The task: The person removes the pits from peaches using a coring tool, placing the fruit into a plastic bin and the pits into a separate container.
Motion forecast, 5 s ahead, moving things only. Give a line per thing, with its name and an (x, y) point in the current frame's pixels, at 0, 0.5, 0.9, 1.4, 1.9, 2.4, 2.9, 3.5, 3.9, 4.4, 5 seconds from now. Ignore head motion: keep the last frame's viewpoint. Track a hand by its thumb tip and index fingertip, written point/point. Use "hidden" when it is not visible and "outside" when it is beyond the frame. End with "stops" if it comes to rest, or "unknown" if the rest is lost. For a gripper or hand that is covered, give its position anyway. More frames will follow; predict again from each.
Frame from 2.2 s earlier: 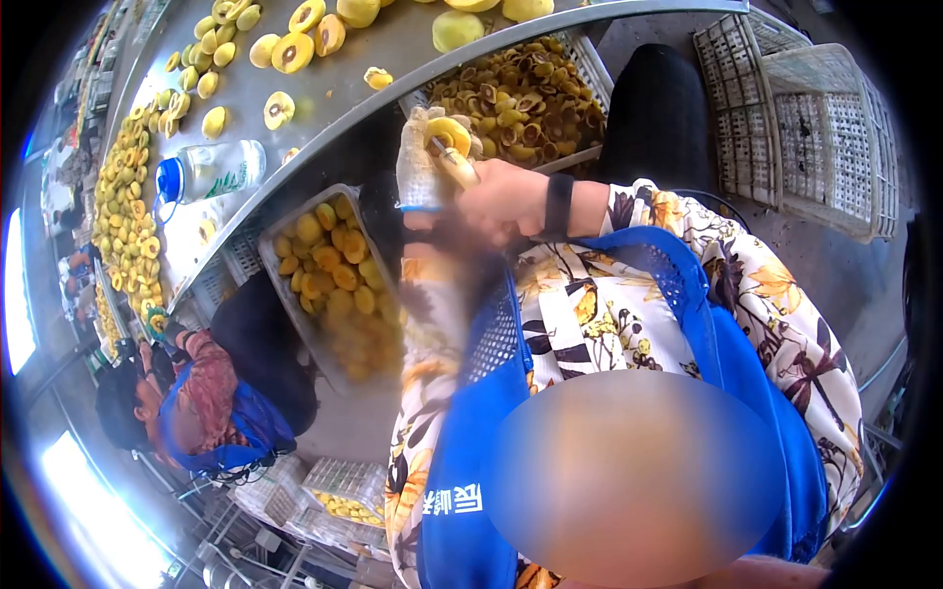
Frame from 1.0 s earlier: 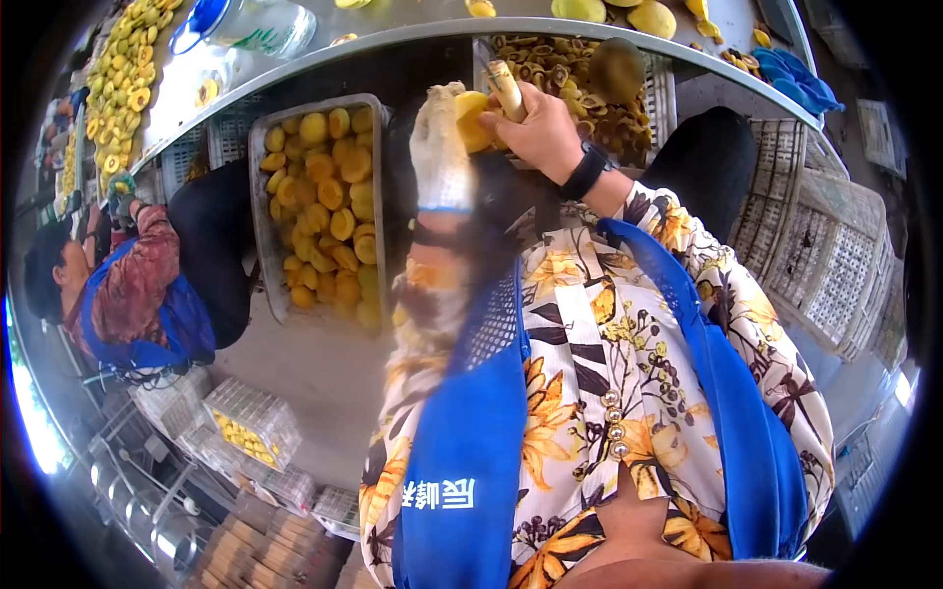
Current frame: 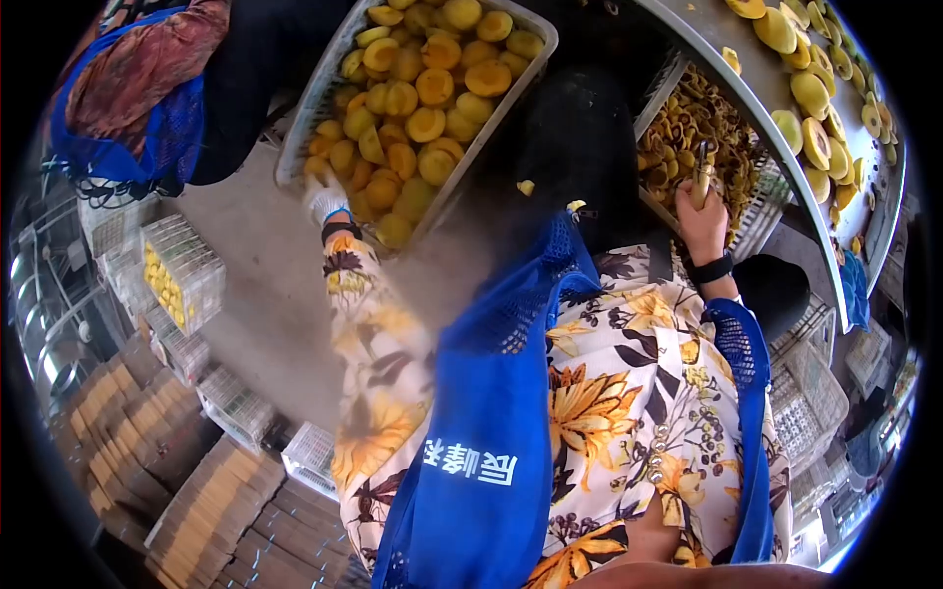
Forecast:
wooden-handled coring tool: (703, 177) (698, 197) (699, 193) (741, 186) (787, 181) (731, 175) (728, 184) (730, 176) (723, 176) (722, 168) (716, 173)
pale yellow peach half: outside outside outside (760, 110) (754, 160) (728, 156) (749, 167) (745, 157) (748, 161) (739, 152) (723, 155)
left hand: (330, 171)/(314, 179) (330, 192)/(320, 193) outside (776, 98)/(770, 96) (764, 125)/(765, 155) (736, 123)/(735, 127) (758, 146)/(754, 140) (758, 128)/(754, 128) (766, 145)/(758, 140) (752, 125)/(745, 123) (748, 129)/(740, 134)
right hand: (684, 190)/(688, 189) (685, 206)/(697, 210) (688, 207)/(697, 202) (760, 176)/(780, 142) (772, 189)/(753, 180) (723, 209)/(730, 208) (715, 214)/(723, 213) (715, 206)/(727, 201) (706, 206)/(716, 202) (707, 198)/(718, 194) (706, 206)/(705, 195)

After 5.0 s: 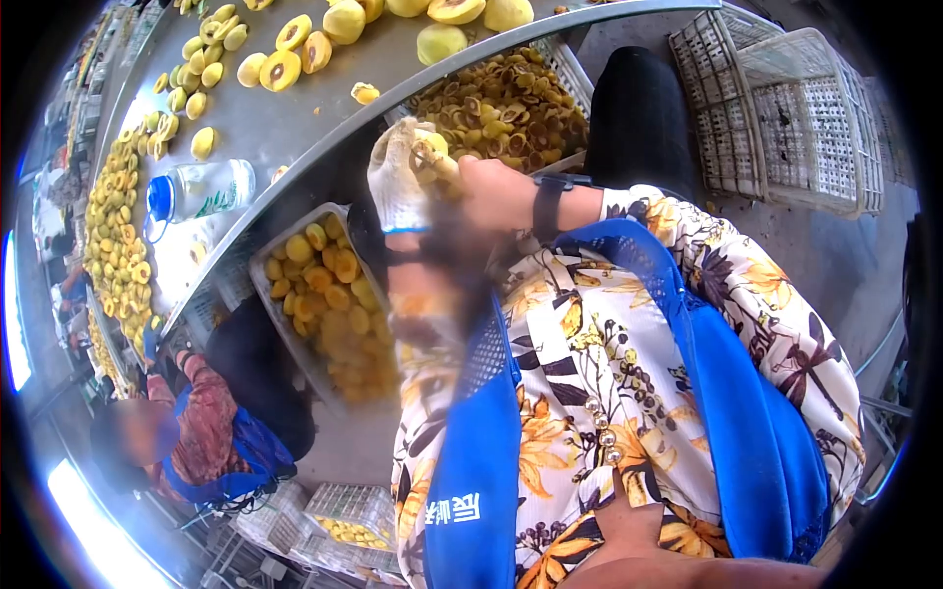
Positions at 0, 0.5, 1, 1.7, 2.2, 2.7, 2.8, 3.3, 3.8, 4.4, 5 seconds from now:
wooden-handled coring tool: (445, 166) (442, 179) (446, 189) (435, 202) (420, 219) (460, 166) (477, 165) (484, 167) (452, 70) (425, 146) (431, 190)
pale yellow peach half: (429, 152) (424, 156) (431, 168) (421, 171) (413, 173) (325, 284) (320, 329) hidden hidden hidden hidden
orange-yellow peach half: (315, 52) (315, 52) (315, 52) (315, 52) hidden hidden hidden (300, 56) (341, 82) (399, 164) (417, 162)
left hand: (397, 126)/(412, 124) (393, 134)/(411, 135) (401, 147)/(418, 151) (384, 154)/(411, 153) (381, 182)/(412, 170) (295, 294)/(310, 270) (303, 329)/(304, 321) (296, 63)/(271, 56) (340, 93)/(323, 68) (338, 164)/(375, 144) (373, 156)/(384, 149)
right hand: (468, 196)/(466, 183) (453, 211)/(450, 209) (459, 227)/(461, 223) (446, 240)/(446, 233) (437, 250)/(432, 241) (464, 195)/(472, 192) (478, 192)/(488, 187) (482, 190)/(485, 180) (442, 110)/(435, 107) (427, 171)/(445, 149) (453, 214)/(460, 200)

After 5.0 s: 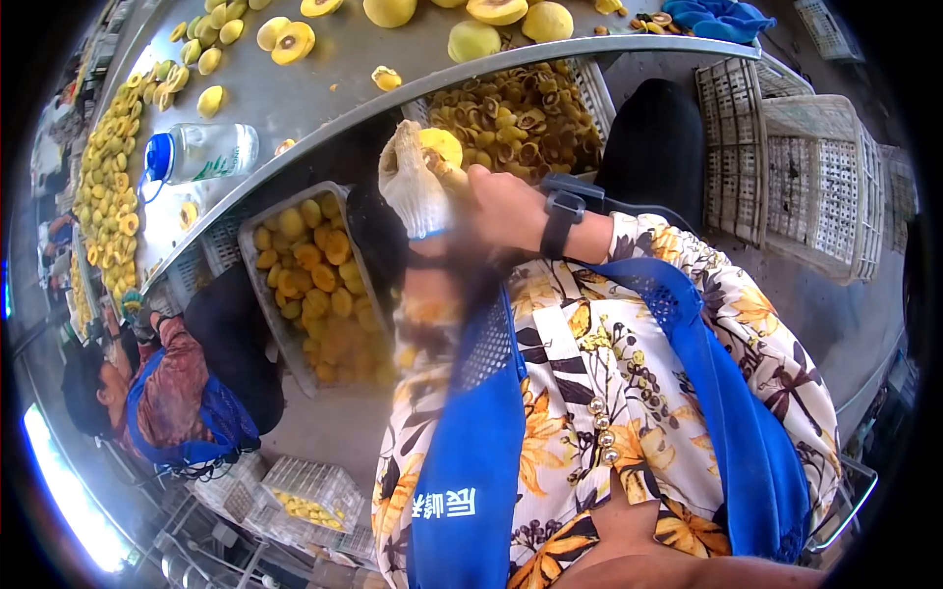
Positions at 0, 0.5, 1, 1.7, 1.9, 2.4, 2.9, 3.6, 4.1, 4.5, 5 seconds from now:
wooden-handled coring tool: (454, 178) (455, 195) (487, 165) (523, 126) (468, 112) (469, 127) (472, 156) (473, 166) (489, 157) (506, 159) (530, 138)
orange-yellow peach half: (438, 150) (443, 162) (301, 286) hidden hidden hidden hidden hidden hidden hidden hidden
yellow peach half: (389, 6) (389, 6) (389, 6) (377, 20) (387, 88) (435, 109) (436, 137) (454, 126) (338, 174) hidden hidden
greenish peach half: (473, 41) (473, 41) (473, 41) (473, 41) (473, 41) (473, 41) (473, 41) (473, 41) (473, 41) (473, 41) (442, 36)
left hand: (403, 134)/(414, 129) (400, 136)/(422, 136) (278, 253)/(278, 253) (368, 6)/outside (327, 75)/(378, 51) (410, 90)/(418, 74) (408, 105)/(447, 94) (424, 101)/(440, 104) (299, 168)/(343, 158) (345, 126)/(317, 123) (449, 27)/(426, 23)
right hand: (472, 206)/(480, 193) (472, 226)/(472, 227) (487, 190)/(486, 174) (516, 152)/(525, 136) (473, 146)/(492, 128) (481, 162)/(490, 153) (495, 184)/(496, 186) (476, 213)/(476, 206) (496, 200)/(485, 200) (512, 190)/(514, 190) (530, 170)/(528, 161)

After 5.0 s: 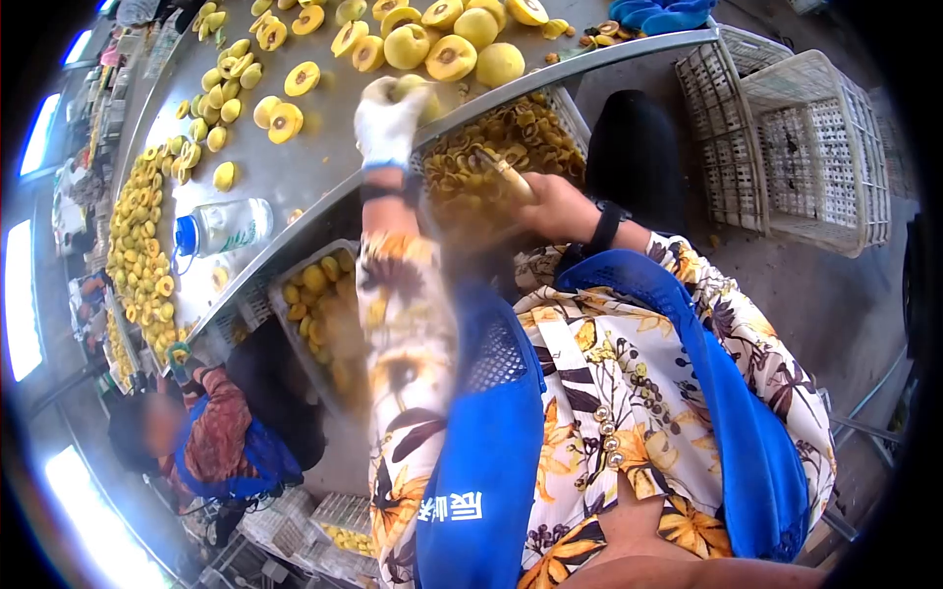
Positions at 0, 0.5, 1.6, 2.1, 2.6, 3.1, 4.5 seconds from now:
wooden-handled coring tool: (511, 178) (457, 181) (467, 221) (491, 192) (540, 152) (503, 90) (471, 179)
greenish peach half: (417, 97) (420, 175) (450, 182) (330, 289) hidden hidden hidden
large yellow peach half: (451, 57) (451, 57) (451, 57) (451, 57) (456, 47) (467, 112) (445, 142)
left hand: (420, 89)/(401, 87) (377, 168)/(411, 147) (411, 158)/(440, 162) (302, 273)/(315, 271) (476, 60)/(444, 45) (454, 142)/(440, 103) (417, 140)/(420, 131)
right hand: (515, 208)/(514, 199) (475, 207)/(484, 194) (479, 264)/(476, 258) (493, 224)/(495, 223) (530, 180)/(532, 183) (483, 120)/(476, 116) (485, 213)/(488, 199)

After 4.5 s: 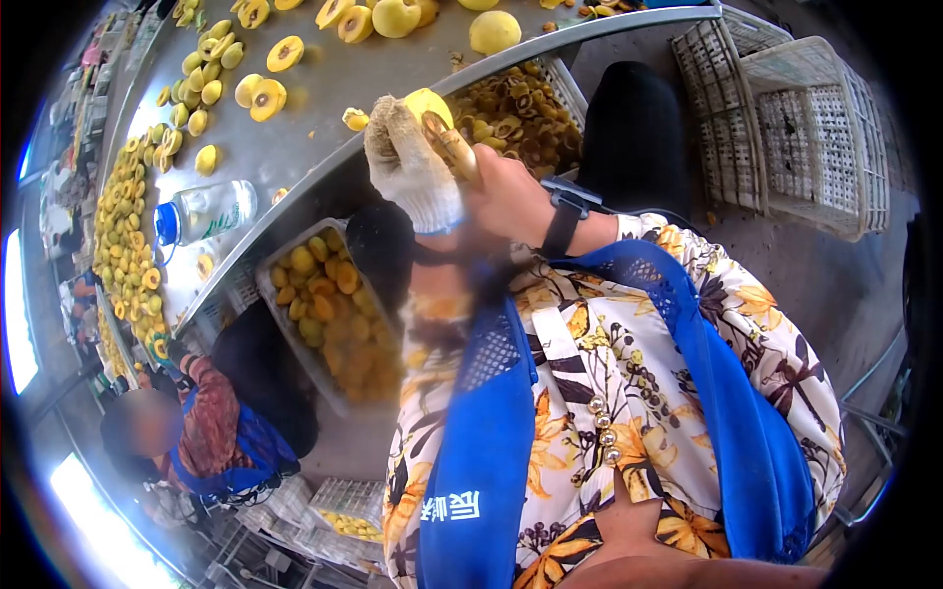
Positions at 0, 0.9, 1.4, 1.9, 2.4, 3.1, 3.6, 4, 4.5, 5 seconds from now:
wooden-handled coring tool: (457, 153) (458, 181) (457, 191) (486, 160) (499, 156) (468, 149) (468, 169) (478, 130) (470, 125) (466, 138)
large yellow peach half: (427, 115) (441, 139) (448, 149) (326, 245) hidden hidden hidden hidden hidden hidden
large yellow peach half: (495, 32) (495, 32) (495, 32) (495, 32) (495, 32) (416, 140) (435, 154) (428, 141) (427, 132) (462, 165)
left hand: (397, 113)/(400, 103) (403, 116)/(417, 113) (407, 121)/(428, 122) (295, 243)/(322, 229) (487, 29)/(464, 12) (356, 123)/(409, 102) (393, 123)/(435, 114) (375, 109)/(439, 108) (378, 128)/(416, 104) (429, 123)/(451, 121)
right hand: (473, 190)/(475, 174) (465, 226)/(464, 217) (465, 239)/(457, 227) (486, 184)/(496, 179) (514, 179)/(519, 174) (480, 176)/(491, 166) (490, 194)/(495, 183) (472, 160)/(485, 135) (459, 145)/(466, 139) (469, 152)/(457, 123)

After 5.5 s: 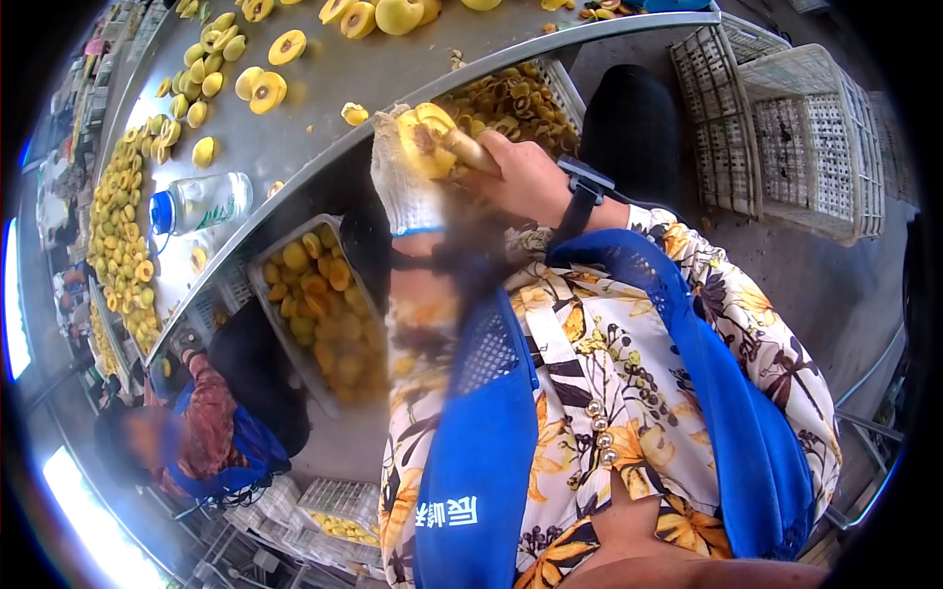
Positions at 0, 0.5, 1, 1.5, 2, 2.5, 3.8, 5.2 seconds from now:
wooden-handled coring tool: (469, 150) (468, 151) (461, 162) (465, 165) (459, 172) (454, 192) (440, 159) (463, 170)
large yellow peach half: (427, 141) (440, 133) (444, 130) (444, 131) (447, 137) (363, 166) hidden hidden
yellow peach half: (398, 13) (398, 13) (398, 13) (398, 13) (398, 13) (398, 13) (404, 154) (432, 156)
left hand: (376, 120)/(410, 110) (401, 120)/(413, 108) (424, 106)/(432, 103) (402, 113)/(423, 110) (412, 106)/(427, 114) (331, 159)/(367, 152) (344, 140)/(386, 120) (406, 132)/(424, 122)
right hand: (462, 180)/(481, 160) (478, 180)/(490, 169) (478, 190)/(478, 180) (469, 198)/(458, 194) (468, 207)/(458, 202) (469, 233)/(463, 228) (453, 180)/(467, 165) (486, 200)/(489, 184)

